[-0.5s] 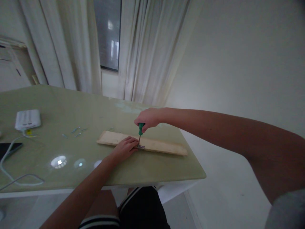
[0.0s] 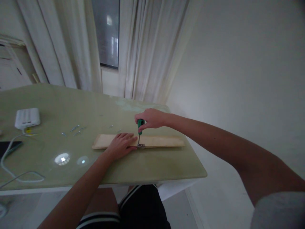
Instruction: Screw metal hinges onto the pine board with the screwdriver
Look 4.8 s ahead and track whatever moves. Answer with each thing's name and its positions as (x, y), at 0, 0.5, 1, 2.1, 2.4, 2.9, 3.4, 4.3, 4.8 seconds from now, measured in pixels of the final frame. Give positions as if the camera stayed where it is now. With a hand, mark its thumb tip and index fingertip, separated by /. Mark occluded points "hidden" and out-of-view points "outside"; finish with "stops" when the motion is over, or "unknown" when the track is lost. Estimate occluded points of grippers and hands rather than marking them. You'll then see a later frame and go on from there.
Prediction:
green-handled screwdriver: (140, 130) (141, 130) (142, 124) (144, 125) stops
left hand: (136, 147)/(138, 138) (134, 149)/(137, 139) (135, 148)/(136, 138) (136, 147)/(137, 139) (135, 148)/(137, 138) (136, 148)/(136, 139) (136, 147)/(137, 138) (142, 145)/(139, 145) (142, 145)/(138, 145)
right hand: (138, 130)/(139, 125) (138, 130)/(136, 124) (140, 124)/(134, 116) (141, 127)/(139, 124) (144, 126)/(137, 118) (144, 124)/(138, 118) (140, 126)/(135, 119) (146, 125)/(137, 119) (147, 126)/(136, 117)

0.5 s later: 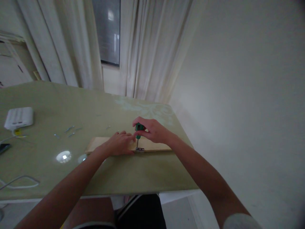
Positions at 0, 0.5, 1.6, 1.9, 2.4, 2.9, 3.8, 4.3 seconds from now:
green-handled screwdriver: (138, 135) (139, 128) (142, 129) stops
left hand: (132, 153)/(135, 142) (132, 153)/(135, 142) (133, 151)/(135, 142) (133, 152)/(135, 141) (134, 153)/(135, 142) (133, 152)/(135, 141) (141, 149)/(137, 149) (140, 149)/(136, 149)
right hand: (134, 134)/(133, 128) (137, 128)/(130, 118) (138, 132)/(136, 127) (141, 130)/(134, 121) (141, 128)/(134, 121) (137, 130)/(131, 121) (144, 129)/(133, 122) (145, 130)/(133, 120)

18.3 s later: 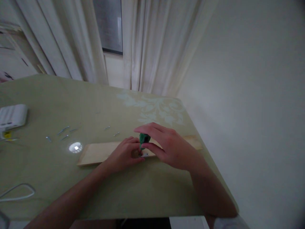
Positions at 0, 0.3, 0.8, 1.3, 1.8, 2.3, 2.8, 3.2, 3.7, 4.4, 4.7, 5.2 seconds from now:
green-handled screwdriver: (143, 141) (143, 141) (157, 131) (164, 131) (164, 122) (160, 121) (160, 128) (157, 132) (153, 133) (152, 138) (153, 137) (153, 143)
pine board: (141, 149) (140, 149) (141, 150) (141, 150) (141, 150) (141, 150) (141, 150) (141, 150) (141, 150) (139, 152) (137, 154) (138, 155)
small silver screw: (116, 134) (116, 134) (122, 135) (128, 136) (133, 137) (131, 138) (145, 146) (151, 151) (150, 153) (151, 170) (146, 178) (143, 190)
left hand: (144, 157)/(140, 156) (144, 158)/(143, 154) (126, 130)/(125, 133) (117, 131)/(117, 133) (131, 136)/(134, 135) (132, 138)/(135, 137) (144, 145)/(146, 145) (148, 151)/(147, 152) (147, 152)/(148, 153) (138, 159)/(142, 144) (138, 159)/(140, 146) (138, 163)/(141, 147)
right hand: (144, 146)/(134, 136) (146, 143)/(133, 132) (160, 127)/(156, 110) (168, 125)/(166, 106) (173, 120)/(181, 98) (167, 118)/(176, 101) (160, 123)/(162, 108) (151, 131)/(151, 117) (147, 133)/(147, 123) (145, 135)/(148, 124) (148, 133)/(153, 122) (148, 140)/(153, 129)

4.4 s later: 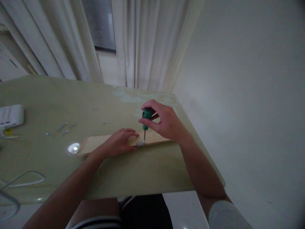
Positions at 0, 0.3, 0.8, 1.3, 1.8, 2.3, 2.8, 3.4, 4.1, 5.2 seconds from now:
green-handled screwdriver: (146, 123) (147, 122) (147, 128) (149, 130) (151, 132) (149, 133) (145, 131) (150, 130) stops
pine board: (136, 140) (135, 142) (135, 143) (135, 142) (134, 142) (133, 142) (132, 143) (130, 146) stops
small silver screw: (144, 142) (141, 145) (141, 150) (141, 149) (140, 149) (140, 149) (140, 150) hidden hidden hidden
left hand: (136, 147)/(139, 135) (136, 147)/(138, 136) (136, 151)/(138, 137) (137, 151)/(138, 137) (136, 150)/(138, 137) (136, 151)/(139, 138) (146, 149)/(145, 138) (146, 143)/(144, 144) (144, 143)/(143, 145) (144, 144)/(143, 147)
right hand: (140, 120)/(142, 111) (141, 118)/(146, 109) (142, 125)/(147, 116) (148, 128)/(144, 120) (149, 128)/(153, 124) (144, 131)/(152, 120) (143, 133)/(146, 121) (149, 136)/(151, 120) (147, 131)/(150, 123) (142, 124)/(154, 119)

